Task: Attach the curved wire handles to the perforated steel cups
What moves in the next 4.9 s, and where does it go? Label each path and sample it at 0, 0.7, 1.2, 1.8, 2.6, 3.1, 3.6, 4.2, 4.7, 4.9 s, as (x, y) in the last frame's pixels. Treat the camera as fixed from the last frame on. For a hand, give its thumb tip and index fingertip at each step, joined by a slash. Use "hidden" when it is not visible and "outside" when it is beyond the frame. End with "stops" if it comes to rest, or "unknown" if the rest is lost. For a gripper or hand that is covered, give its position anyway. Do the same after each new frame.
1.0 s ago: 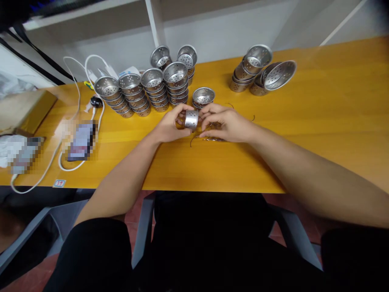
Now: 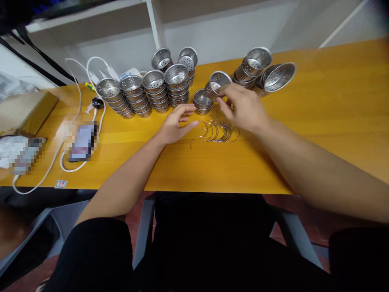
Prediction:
perforated steel cup: (218, 85) (201, 86) stops
perforated steel cup: (257, 61) (257, 61) (257, 59) (194, 108) (194, 112) (193, 113) (193, 115) (192, 112) (195, 109) (213, 82)
left hand: (197, 124)/(196, 110) (197, 127)/(198, 118) (197, 127)/(198, 117) (201, 129)/(193, 95) (200, 126)/(196, 101) (200, 123)/(195, 103) (198, 123)/(193, 105) (197, 122)/(191, 103) (200, 122)/(195, 100) (196, 122)/(193, 100)
right hand: (214, 101)/(212, 101) (192, 100)/(201, 100) (242, 67)/(251, 69) (196, 125)/(192, 125) (196, 118)/(200, 118) (192, 124)/(198, 123) (192, 124)/(199, 123) (201, 124)/(206, 120) (198, 125)/(196, 124) (208, 103)/(209, 100)

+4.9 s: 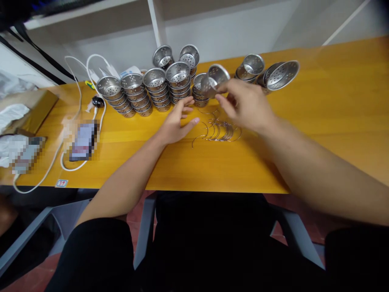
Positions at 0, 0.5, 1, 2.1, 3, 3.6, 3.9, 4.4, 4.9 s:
perforated steel cup: (216, 80) (205, 75) stops
perforated steel cup: (251, 67) (251, 67) (250, 66) (258, 34) (194, 112) (196, 114) (196, 115) (192, 111) (205, 101)
perforated steel cup: hidden hidden hidden (237, 52) (182, 115) (183, 116) (183, 116) (180, 114) (186, 115)
left hand: (197, 121)/(194, 99) (196, 123)/(197, 110) (196, 123)/(197, 110) (199, 123)/(197, 102) (200, 127)/(193, 103) (200, 128)/(194, 103) (201, 129)/(195, 104) (198, 122)/(189, 103) (198, 125)/(191, 100)
right hand: (210, 101)/(211, 98) (195, 89)/(205, 88) (244, 81)/(247, 65) (238, 70)/(232, 67) (199, 132)/(192, 121) (200, 126)/(206, 121) (200, 125)/(206, 120) (201, 125)/(210, 118) (204, 114)/(209, 113)

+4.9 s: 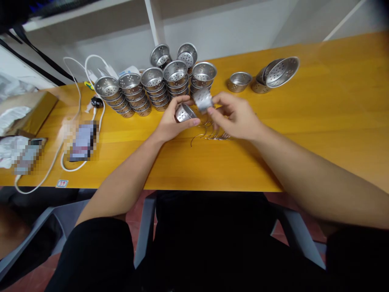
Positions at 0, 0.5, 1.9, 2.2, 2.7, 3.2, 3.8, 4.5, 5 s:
perforated steel cup: (202, 100) (207, 63) stops
perforated steel cup: (184, 114) (188, 111) (191, 112) (191, 112) (189, 114) (190, 107) (223, 91) (220, 91) (220, 91)
perforated steel cup: (239, 82) (239, 82) (239, 82) (239, 82) (239, 82) (239, 82) (239, 82) (242, 82) (219, 77)
left hand: (197, 125)/(189, 99) (197, 128)/(191, 99) (205, 125)/(198, 101) (204, 124)/(196, 101) (201, 127)/(191, 109) (197, 118)/(189, 98) (198, 124)/(196, 110) (197, 125)/(197, 112) (198, 125)/(195, 98)
right hand: (202, 113)/(208, 112) (194, 86)/(203, 83) (192, 122)/(201, 120) (192, 121)/(199, 120) (200, 121)/(203, 118) (202, 123)/(201, 107) (216, 100)/(222, 101) (239, 97)/(234, 88) (220, 97)/(213, 96)

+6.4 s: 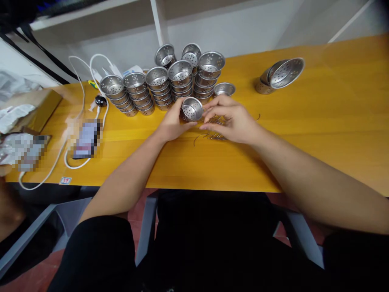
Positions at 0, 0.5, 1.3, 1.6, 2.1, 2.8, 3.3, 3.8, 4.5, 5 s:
perforated steel cup: (191, 109) (196, 110) (226, 86) stops
perforated steel cup: (286, 73) (286, 73) (286, 73) (286, 73) (285, 70) (247, 54) (195, 111) (195, 111) (196, 110) (196, 108)
perforated steel cup: (270, 76) (270, 76) (270, 76) (261, 74) (246, 71) (227, 67) (184, 114) stops
left hand: (200, 122)/(192, 98) (202, 122)/(193, 101) (198, 125)/(198, 107) (198, 125)/(198, 108) (197, 125)/(197, 109) (202, 126)/(199, 99) (199, 129)/(195, 101) (203, 127)/(193, 102) (200, 125)/(191, 104) (199, 121)/(190, 104)
right hand: (197, 129)/(202, 125) (205, 128)/(207, 112) (215, 96)/(221, 97) (231, 87)/(233, 80) (258, 93)/(277, 73) (232, 89)/(235, 89) (195, 132)/(193, 117) (202, 123)/(207, 118) (204, 127)/(207, 122) (202, 130)/(204, 114)

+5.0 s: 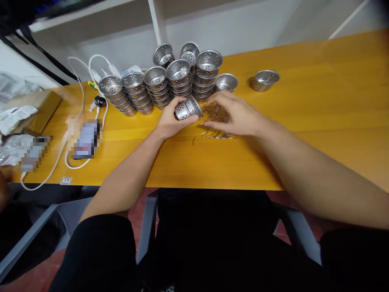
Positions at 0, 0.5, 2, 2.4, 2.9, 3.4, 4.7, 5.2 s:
perforated steel cup: (194, 107) (252, 55) (231, 78) (231, 78) (231, 78) (231, 78) hidden hidden
perforated steel cup: (182, 111) (186, 112) (192, 111) (191, 110) (193, 111) (191, 111) (234, 74) (234, 73)
left hand: (199, 121)/(189, 103) (201, 124)/(191, 97) (201, 124)/(196, 99) (202, 123)/(196, 99) (203, 123)/(197, 99) (199, 121)/(191, 99) (198, 122)/(199, 106) (198, 122)/(198, 105)
right hand: (202, 129)/(203, 113) (237, 85)/(243, 81) (195, 122)/(191, 113) (192, 121)/(196, 115) (193, 118)/(203, 116) (202, 125)/(208, 115) (229, 93)/(229, 89) unknown

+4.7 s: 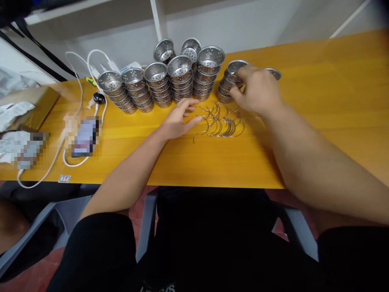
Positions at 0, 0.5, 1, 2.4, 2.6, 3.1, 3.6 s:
perforated steel cup: (272, 75) hidden hidden (194, 104) (192, 103) (193, 101) (254, 52)
left hand: (199, 120)/(199, 104) (198, 120)/(199, 103) (199, 120)/(199, 104) (199, 116)/(195, 97) (196, 113)/(191, 99) (194, 111)/(191, 96) (198, 117)/(197, 103)

